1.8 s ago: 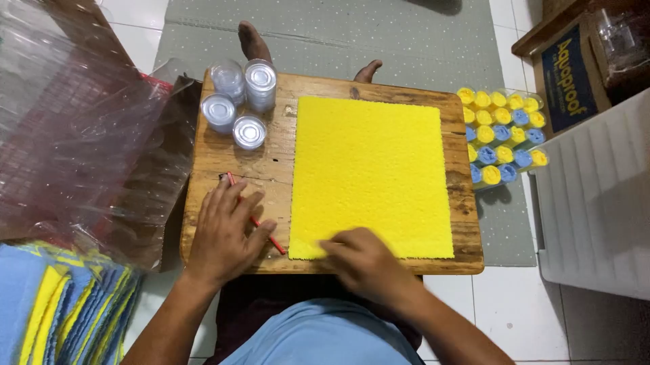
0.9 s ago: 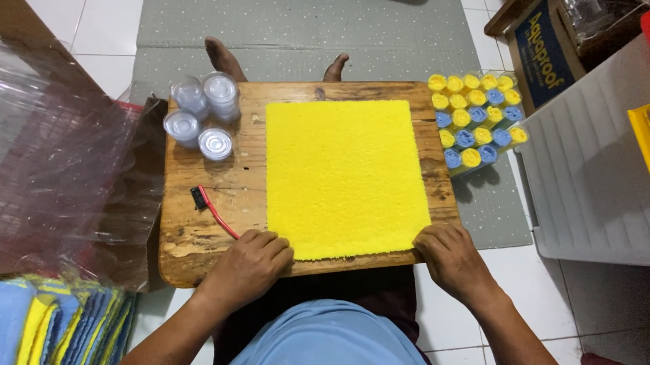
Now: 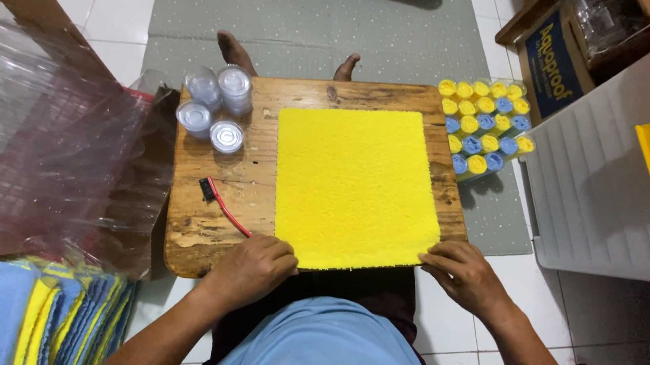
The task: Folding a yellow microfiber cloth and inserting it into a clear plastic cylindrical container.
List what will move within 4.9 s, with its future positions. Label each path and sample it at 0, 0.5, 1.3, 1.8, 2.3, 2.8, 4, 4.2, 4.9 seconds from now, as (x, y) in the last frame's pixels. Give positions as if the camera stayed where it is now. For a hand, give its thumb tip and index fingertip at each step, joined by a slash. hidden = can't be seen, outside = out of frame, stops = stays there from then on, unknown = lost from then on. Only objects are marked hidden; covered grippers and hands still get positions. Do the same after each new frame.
yellow microfiber cloth: (355, 188) (354, 184) (355, 142) (356, 142) (370, 149) (340, 181) (345, 167) stops
left hand: (297, 265)/(285, 269) (295, 259)/(284, 262) (295, 106)/(292, 108) (299, 104)/(299, 103) (302, 102)/(303, 101) (360, 109)/(355, 110) (376, 205)/(386, 184) (370, 206)/(381, 185) (363, 208)/(370, 203)
right hand: (426, 271)/(420, 257) (432, 260)/(429, 252) (413, 107)/(409, 101) (412, 121)/(415, 113) (443, 187)/(446, 170) (378, 235)/(374, 222) (376, 253)/(373, 232) (368, 249)/(364, 235) (381, 239)/(376, 232)

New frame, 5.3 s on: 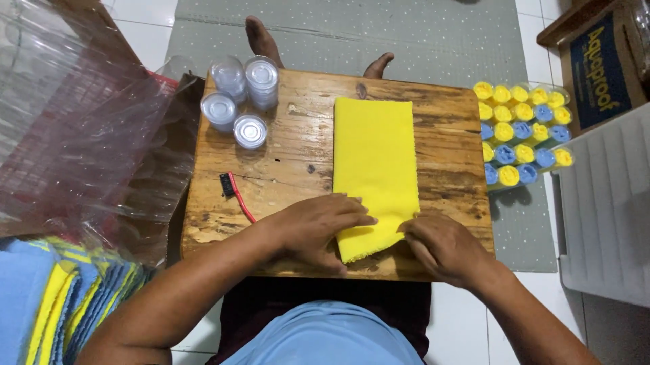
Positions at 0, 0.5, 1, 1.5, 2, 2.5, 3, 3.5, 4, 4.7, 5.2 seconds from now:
yellow microfiber cloth: (376, 175) (378, 163) (375, 154) (376, 151) (385, 140) (370, 144) (376, 148) stops
clear plastic tube container: hidden hidden hidden hidden hidden hidden hidden hidden (256, 206) (316, 229) (328, 211)
left hand: (344, 274)/(371, 222) (355, 206)/(363, 198) (355, 153)/(339, 134) (371, 176)/(373, 156) (371, 182)/(366, 147) (290, 201)/(282, 198) (95, 176)/(67, 144) (61, 193)/(37, 149) (224, 196)/(232, 157) (346, 190)/(343, 179) (358, 181)/(360, 162)
right hand: (409, 237)/(406, 236) (443, 193)/(427, 173) (408, 164)/(418, 138) (404, 160)/(406, 140) (366, 184)/(376, 155) (325, 161)/(316, 141) (111, 179)/(55, 139) (58, 193)/(14, 178) (257, 244)/(259, 246) (353, 208)/(354, 185) (379, 162)/(379, 154)

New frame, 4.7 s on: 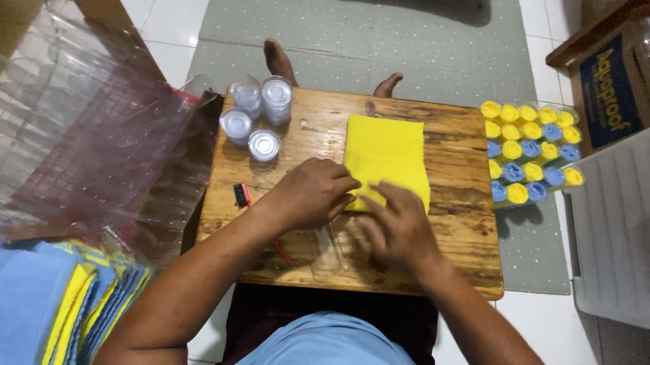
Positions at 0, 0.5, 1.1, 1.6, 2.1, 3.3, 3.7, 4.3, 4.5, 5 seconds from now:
yellow microfiber cloth: (387, 164) (382, 161) (387, 167) (386, 188) (388, 190) (387, 180) (393, 179) (390, 178) (392, 181) (374, 175)
clear plastic tube container: (323, 238) (336, 222) stops
left hand: (353, 201)/(350, 191) (365, 194)/(367, 176) (362, 178)/(371, 167) (353, 173)/(353, 174) (355, 222)/(363, 190) (362, 183)/(364, 169) (363, 192)/(365, 183) (368, 195)/(367, 183) (370, 198)/(368, 185) (365, 178)/(361, 170)
right hand: (359, 219)/(361, 197) (385, 176)/(386, 168) (398, 139)/(395, 127) (412, 193)/(405, 192) (399, 226)/(399, 203) (414, 184)/(410, 176) (413, 184)/(412, 176) (381, 204)/(382, 179) (384, 202)/(385, 182) (381, 174)/(389, 178)

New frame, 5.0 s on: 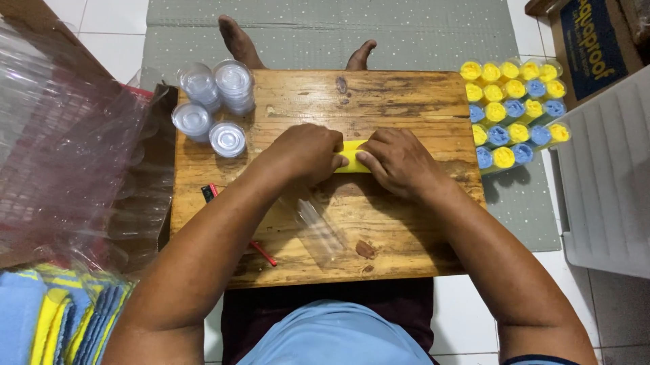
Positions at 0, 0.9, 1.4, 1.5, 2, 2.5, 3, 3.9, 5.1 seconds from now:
yellow microfiber cloth: (352, 157) (351, 161) (344, 174) (360, 171) (386, 141) (386, 138) (332, 137) (289, 118) (297, 127)
clear plastic tube container: (310, 216) (310, 216) (310, 216) (310, 216) (326, 205) (339, 165) outside outside outside
left hand: (341, 162)/(337, 154) (335, 164)/(334, 148) (331, 177)/(331, 162) (328, 182)/(317, 163) (345, 218)/(304, 199) (325, 188)/(330, 149) (229, 46)/outside (201, 38)/outside (239, 18)/outside
right hand: (359, 156)/(368, 159) (359, 159)/(365, 151) (346, 181)/(344, 164) (357, 177)/(357, 163) (373, 148)/(380, 132) (379, 144)/(387, 128) (335, 142)/(344, 128) (296, 99)/(300, 86) (293, 92)/(315, 88)

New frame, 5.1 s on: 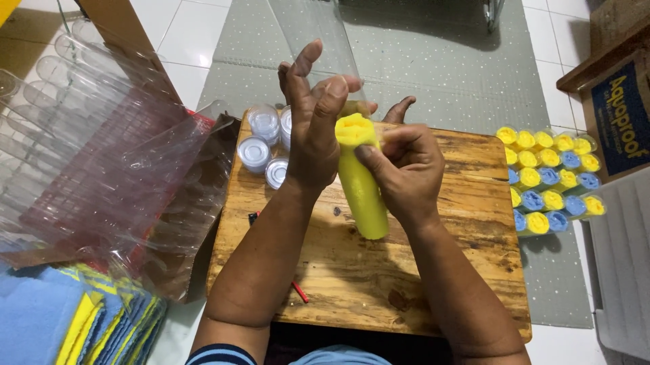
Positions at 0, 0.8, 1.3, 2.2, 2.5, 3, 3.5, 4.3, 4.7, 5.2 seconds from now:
yellow microfiber cloth: (363, 175) (353, 169) (352, 166) (362, 154) (359, 167) (361, 157) (354, 170) (350, 170) (350, 168) (350, 176)
clear plastic tube container: (325, 59) (311, 59) (298, 57) (315, 59) (310, 64) (316, 72) (320, 76) (325, 77) (329, 81) (327, 84)
left hand: (337, 84)/(322, 48) (321, 76)/(305, 43) (305, 78)/(292, 43) (344, 88)/(320, 58) (344, 92)/(326, 68) (359, 90)/(325, 64) (332, 83)/(329, 60) (337, 78)/(326, 59) (334, 80)/(328, 58) (327, 81)/(331, 60)
right hand: (364, 145)/(385, 145) (350, 163)/(366, 132) (357, 156)/(350, 163) (350, 177)/(383, 101) (346, 183)/(374, 104) (348, 183)/(382, 101) (339, 188)/(377, 104) (332, 187)/(330, 147) (322, 187)/(335, 119) (330, 200)/(336, 176)

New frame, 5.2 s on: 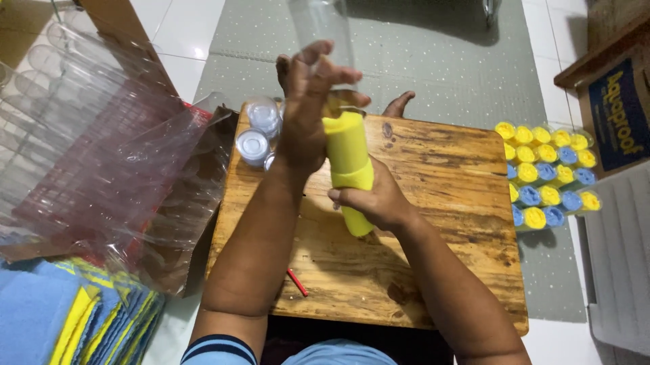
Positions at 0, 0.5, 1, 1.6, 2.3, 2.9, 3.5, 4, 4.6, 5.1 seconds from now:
yellow microfiber cloth: (350, 170) (369, 170) (367, 180) (371, 167) (373, 172) (364, 175) (358, 152) (367, 151) (366, 146) (367, 143)
clear plastic tube container: (329, 76) (357, 93) (356, 102) (361, 98) (357, 105) (351, 104) (328, 95) (337, 83) (337, 83) (329, 81)
left hand: (329, 72)/(333, 51) (361, 80)/(351, 68) (356, 80)/(349, 70) (365, 83)/(359, 65) (366, 86)/(347, 67) (352, 84)/(349, 66) (330, 64)/(312, 56) (342, 85)/(345, 66) (352, 78)/(345, 70) (336, 83)/(331, 62)
right hand: (330, 195)/(337, 171) (353, 191)/(364, 136) (351, 198)/(352, 175) (357, 183)/(371, 132) (350, 187)/(372, 132) (344, 199)/(348, 164) (353, 178)/(383, 135) (373, 169)/(386, 154) (386, 157)/(390, 145) (388, 162)/(393, 153)

